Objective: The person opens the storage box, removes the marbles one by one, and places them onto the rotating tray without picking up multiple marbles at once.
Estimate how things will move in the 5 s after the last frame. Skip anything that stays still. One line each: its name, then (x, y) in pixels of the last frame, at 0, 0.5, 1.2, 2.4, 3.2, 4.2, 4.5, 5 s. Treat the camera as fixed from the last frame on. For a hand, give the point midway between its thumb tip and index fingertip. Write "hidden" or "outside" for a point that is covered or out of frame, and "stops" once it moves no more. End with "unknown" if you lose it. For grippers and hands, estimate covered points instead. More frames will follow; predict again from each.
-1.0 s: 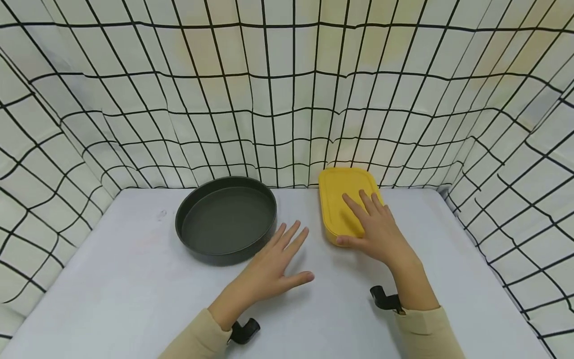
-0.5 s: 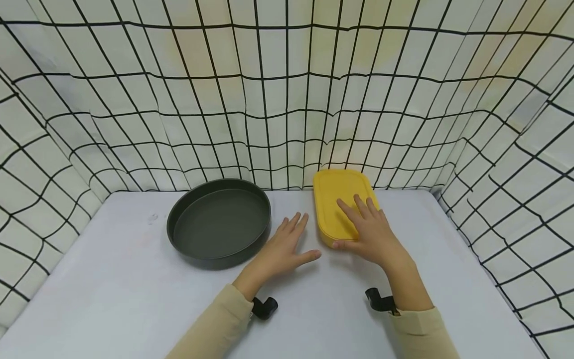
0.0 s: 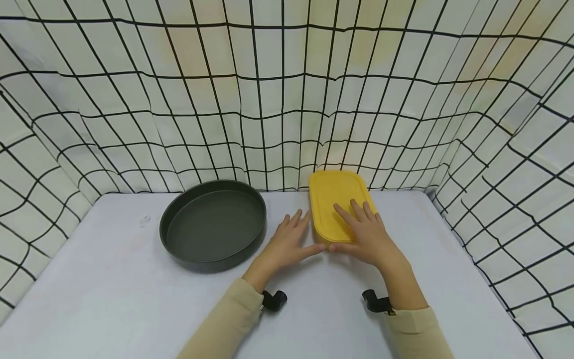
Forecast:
yellow plastic box lid: (343, 205) (343, 205) hidden (350, 185) (359, 172) (389, 187) (396, 190) (405, 196)

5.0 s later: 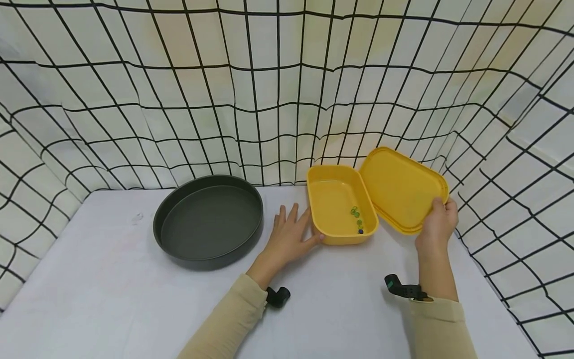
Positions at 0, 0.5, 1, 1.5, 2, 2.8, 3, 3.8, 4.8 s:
yellow plastic box lid: (404, 190) (408, 191) (409, 195) (401, 205) (397, 211) (396, 215) stops
right hand: (427, 193) (432, 197) (435, 202) (422, 205) (405, 219) (398, 225) (394, 218) (336, 205) (331, 213)

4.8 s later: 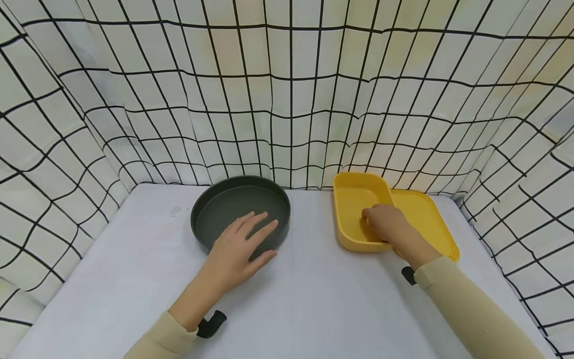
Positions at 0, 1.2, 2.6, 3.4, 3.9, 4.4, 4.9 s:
green glass marble: hidden (341, 192) (248, 226) (238, 248) stops
left hand: (266, 238) (216, 254) (214, 257) (214, 258) (209, 255) stops
right hand: (356, 219) (332, 197) (243, 229) (242, 228) (324, 195) (340, 205) (345, 214)

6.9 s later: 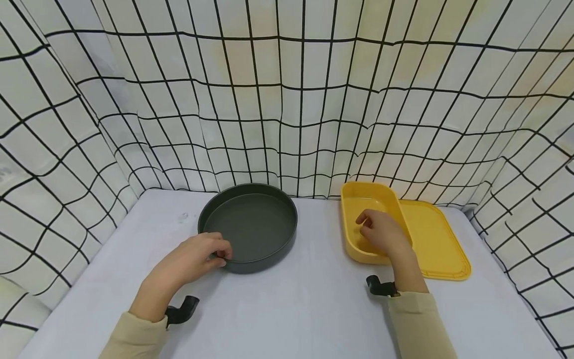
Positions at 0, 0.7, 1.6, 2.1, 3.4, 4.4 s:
clear greenish glass marble: (359, 225) (345, 216) (316, 208) (295, 201) (264, 228) (255, 243)
right hand: (348, 226) (333, 216) (305, 208) (286, 202) (254, 229) (248, 242)

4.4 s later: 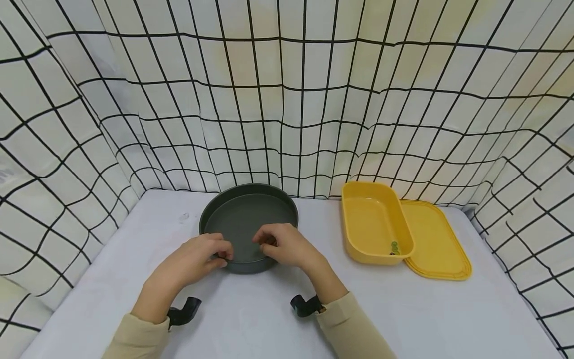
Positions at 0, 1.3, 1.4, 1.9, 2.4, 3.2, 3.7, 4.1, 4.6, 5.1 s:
right hand: (249, 243) (349, 232) (350, 233) (354, 239) (355, 245) (345, 247) (346, 243) (346, 241) (344, 232) (336, 220)

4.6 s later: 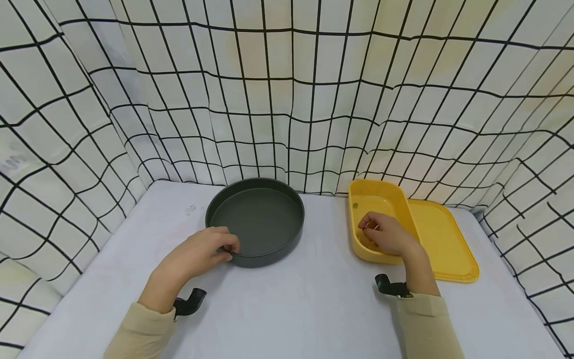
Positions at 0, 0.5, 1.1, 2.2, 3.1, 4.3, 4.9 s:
blue glass marble: hidden (356, 219) (333, 219) (280, 219) (273, 232) hidden hidden
right hand: (351, 230) (343, 217) (322, 216) (270, 217) (263, 231) (269, 222) (328, 198)

